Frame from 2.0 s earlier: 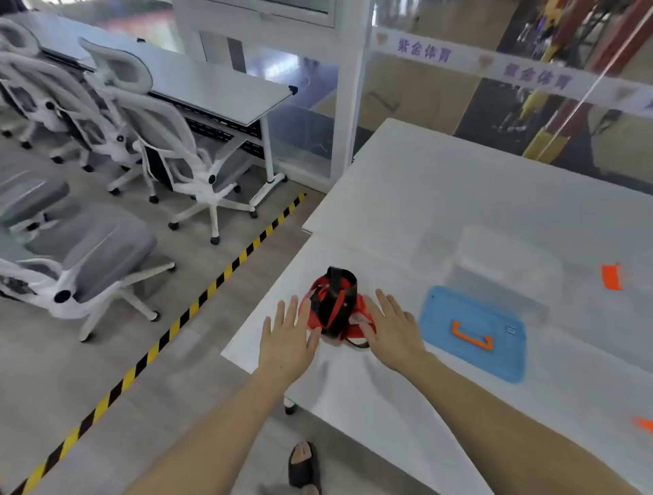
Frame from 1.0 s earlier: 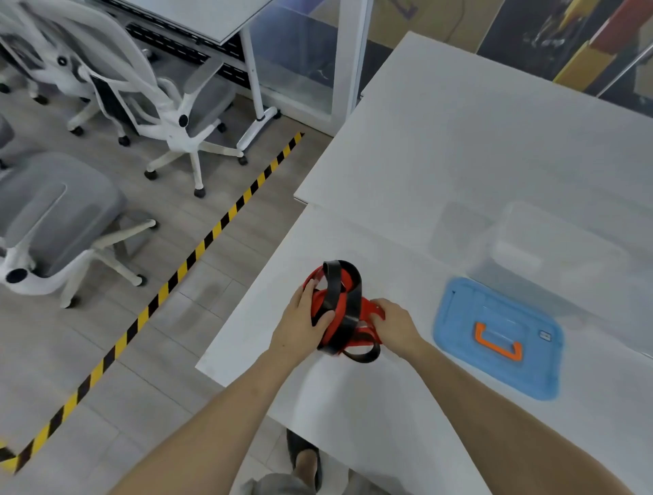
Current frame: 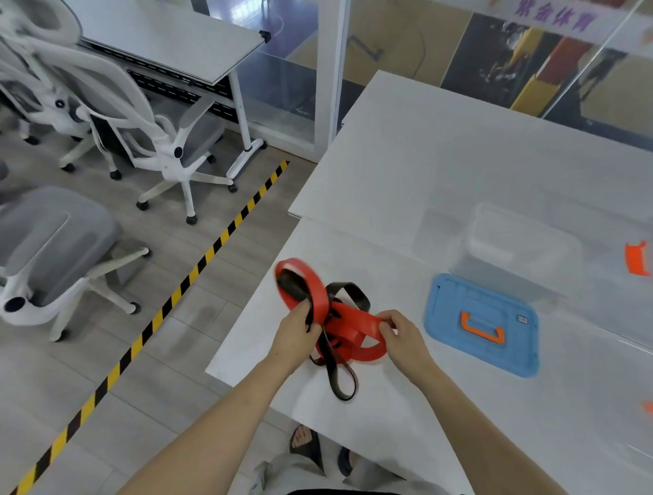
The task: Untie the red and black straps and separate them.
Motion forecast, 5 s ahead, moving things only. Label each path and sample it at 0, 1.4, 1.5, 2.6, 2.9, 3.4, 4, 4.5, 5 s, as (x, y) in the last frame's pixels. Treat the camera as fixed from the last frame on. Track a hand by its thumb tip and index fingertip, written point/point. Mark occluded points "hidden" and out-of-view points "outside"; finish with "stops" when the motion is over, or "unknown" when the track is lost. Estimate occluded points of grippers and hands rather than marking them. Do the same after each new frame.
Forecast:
red strap: (342, 322) (370, 340) (374, 342) (359, 334) (351, 331) (354, 332) (370, 348) (379, 349) (371, 351)
black strap: (326, 332) (350, 318) (352, 320) (331, 343) (327, 346) (332, 341) (350, 340) (350, 333) (349, 340)
left hand: (315, 323)/(321, 305) (352, 345)/(341, 303) (353, 341)/(347, 302) (308, 355)/(315, 324) (300, 355)/(302, 335) (337, 388)/(327, 353) (360, 385)/(360, 346) (347, 354)/(346, 326) (343, 337)/(344, 319)
right hand: (383, 324)/(373, 323) (378, 352)/(387, 339) (381, 354)/(390, 334) (387, 351)/(389, 345) (358, 338)/(379, 304) (367, 342)/(369, 339) (401, 374)/(394, 348) (421, 377)/(417, 355) (413, 389)/(408, 367)

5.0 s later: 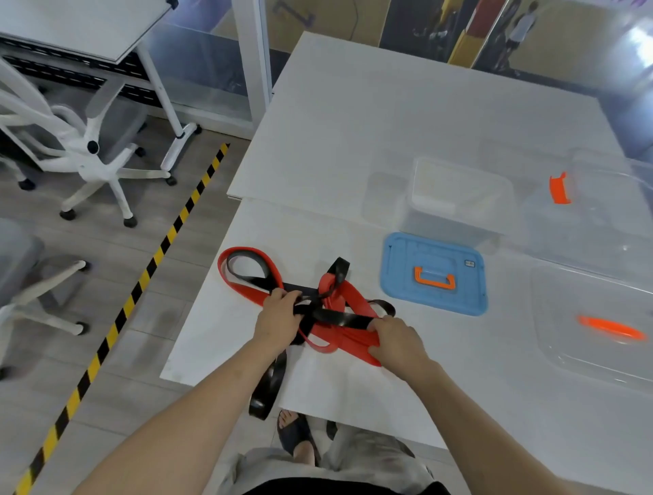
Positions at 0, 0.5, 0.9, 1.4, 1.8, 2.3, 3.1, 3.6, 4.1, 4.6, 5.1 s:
red strap: (332, 322) (328, 316) (320, 316) (336, 327) (334, 328) (318, 330) (345, 309) (390, 335) (395, 352) (394, 344) (384, 336)
black strap: (306, 314) (306, 315) (293, 305) (296, 290) (294, 291) (284, 285) (280, 268) (286, 286) (298, 303) (297, 302) (286, 290)
left hand: (300, 313)/(299, 295) (311, 276)/(311, 292) (288, 273)/(289, 293) (285, 284)/(284, 296) (278, 312)/(281, 281) (290, 347)/(264, 299) (281, 295)/(268, 270) (249, 288)/(254, 284) (274, 316)/(280, 296) (273, 290)/(274, 296) (308, 311)/(295, 310)
right hand: (374, 348)/(368, 329) (337, 311)/(342, 309) (332, 311)/(328, 308) (393, 331)/(400, 324) (369, 354)/(390, 312) (322, 346)/(327, 321) (335, 310)/(353, 312) (361, 308)/(371, 303) (343, 307)/(364, 330) (366, 324)/(367, 307) (355, 292)/(361, 290)

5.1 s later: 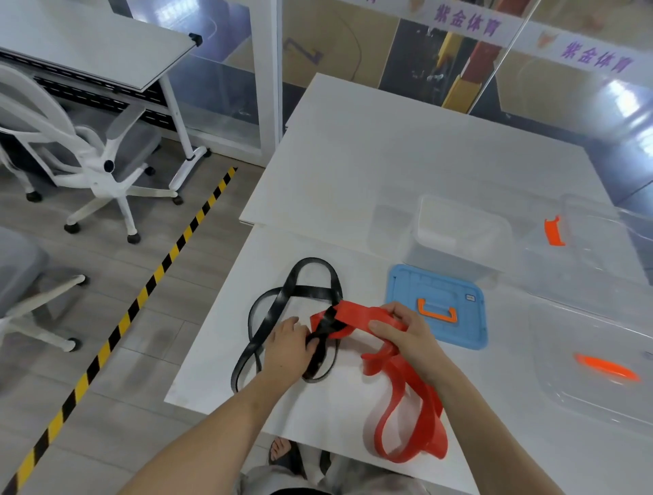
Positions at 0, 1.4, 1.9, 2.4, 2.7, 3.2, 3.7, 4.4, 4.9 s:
red strap: (396, 367) (395, 363) (384, 362) (384, 368) (389, 366) (388, 363) (368, 374) (350, 370) (346, 358)
left hand: (316, 338)/(303, 337) (259, 273)/(258, 268) (266, 216)/(265, 209) (281, 264)/(272, 247) (293, 344)/(299, 334) (306, 338)/(309, 336) (310, 293)/(325, 306) (324, 336)/(324, 325) (291, 337)/(294, 316)
right hand: (369, 323)/(373, 322) (397, 320)/(386, 308) (382, 347)/(372, 339) (373, 336)/(365, 332) (380, 321)/(374, 319) (378, 291)/(377, 301) (346, 356)/(357, 361) (335, 343)/(336, 349) (348, 325)/(343, 311)

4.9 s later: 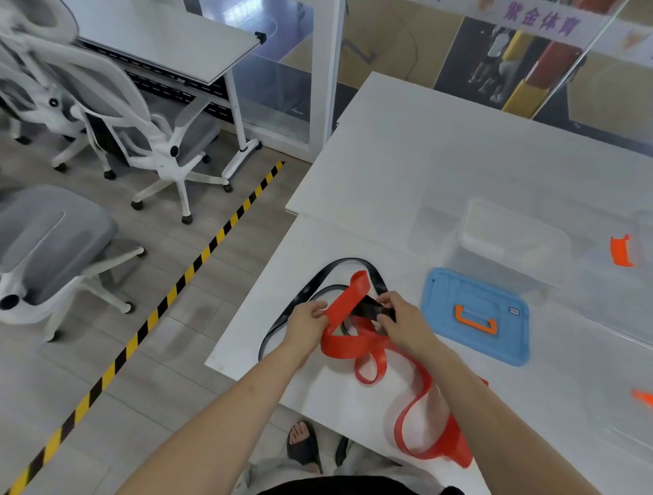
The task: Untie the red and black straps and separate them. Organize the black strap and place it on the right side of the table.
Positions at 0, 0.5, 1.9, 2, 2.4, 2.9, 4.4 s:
red strap: (377, 349) (374, 358) (395, 374) (405, 378) (466, 410) (457, 416) (456, 409)
black strap: (329, 296) (326, 300) (364, 325) (364, 325) (364, 325) (364, 325) (320, 304)
left hand: (326, 321)/(330, 302) (297, 347)/(319, 330) (324, 343)/(326, 322) (351, 352)/(359, 333) (440, 395)/(457, 385) (447, 416)/(450, 384) (309, 316)/(298, 323)
right hand: (383, 317)/(378, 304) (368, 302)/(364, 287) (392, 350)/(377, 329) (413, 353)/(394, 338) (523, 397)/(510, 384) (503, 429)/(493, 408) (320, 358)/(324, 346)

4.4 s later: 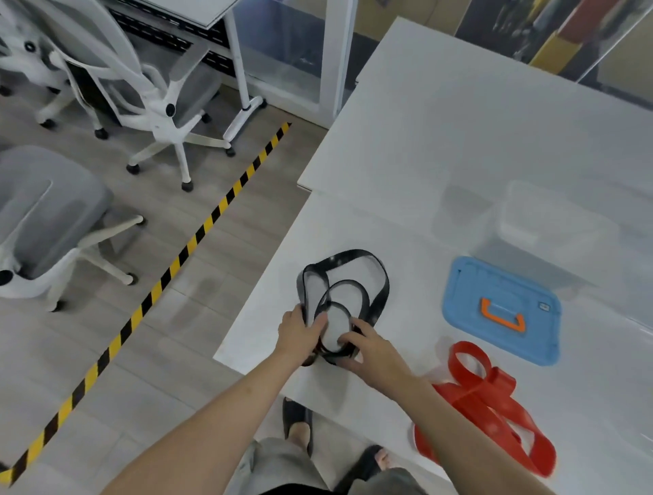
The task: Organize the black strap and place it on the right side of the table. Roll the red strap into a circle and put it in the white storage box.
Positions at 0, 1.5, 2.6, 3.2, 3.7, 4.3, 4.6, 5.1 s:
black strap: (341, 304) (391, 316) outside outside outside outside outside outside
left hand: (326, 312)/(312, 317) (348, 323)/(368, 298) outside outside outside outside outside outside/(543, 477)
right hand: (338, 359)/(341, 345) (421, 322)/(418, 306) outside outside outside outside outside outside/(622, 491)

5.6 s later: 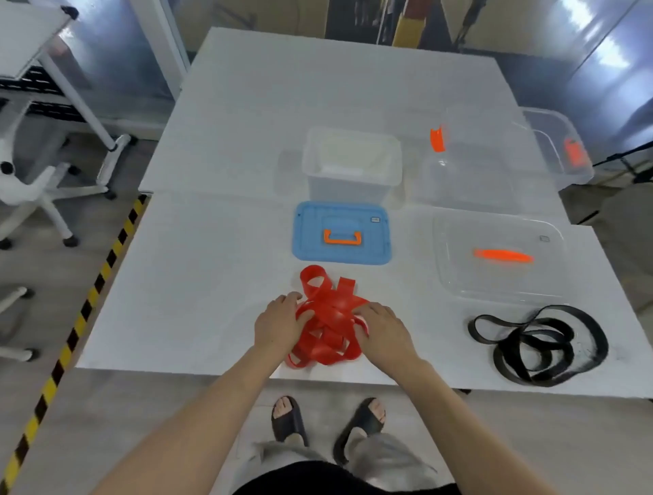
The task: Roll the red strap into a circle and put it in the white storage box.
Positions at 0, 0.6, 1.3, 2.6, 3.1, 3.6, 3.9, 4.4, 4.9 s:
red strap: (329, 318) (327, 310) (347, 274) (414, 254) (375, 246) (383, 235) (391, 247) (383, 253) (365, 236)
left hand: (310, 308)/(300, 295) (307, 268)/(310, 267) (372, 181)/(373, 178) (358, 65)/(371, 30) (376, 81)/(389, 48) (336, 78)/(359, 48) (355, 138)/(364, 126) (368, 170)/(374, 145) (358, 111)/(366, 61)
right hand: (358, 324)/(355, 313) (363, 278)/(361, 267) (380, 219)/(378, 186) (431, 93)/(405, 98) (384, 163)/(405, 125) (401, 145)/(414, 117) (387, 158)/(392, 135) (371, 170)/(382, 152) (382, 160)/(408, 128)

